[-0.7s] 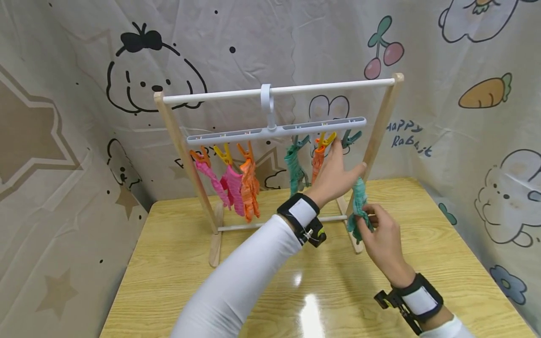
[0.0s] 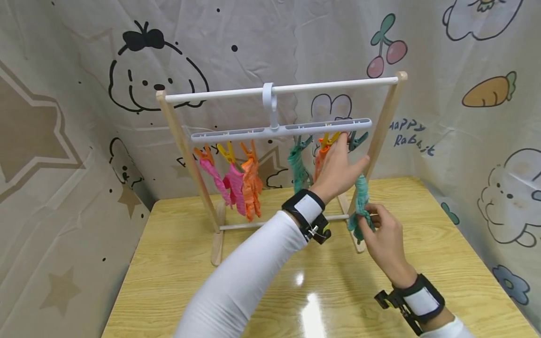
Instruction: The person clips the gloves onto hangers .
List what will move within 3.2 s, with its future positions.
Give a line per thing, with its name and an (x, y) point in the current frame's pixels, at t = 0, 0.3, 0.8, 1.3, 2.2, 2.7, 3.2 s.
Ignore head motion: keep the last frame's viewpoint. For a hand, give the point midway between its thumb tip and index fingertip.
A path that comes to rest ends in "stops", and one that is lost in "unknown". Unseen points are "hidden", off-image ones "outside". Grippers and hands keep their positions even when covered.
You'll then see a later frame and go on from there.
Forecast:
left hand: (350, 144) (351, 147) (354, 158) (352, 163) stops

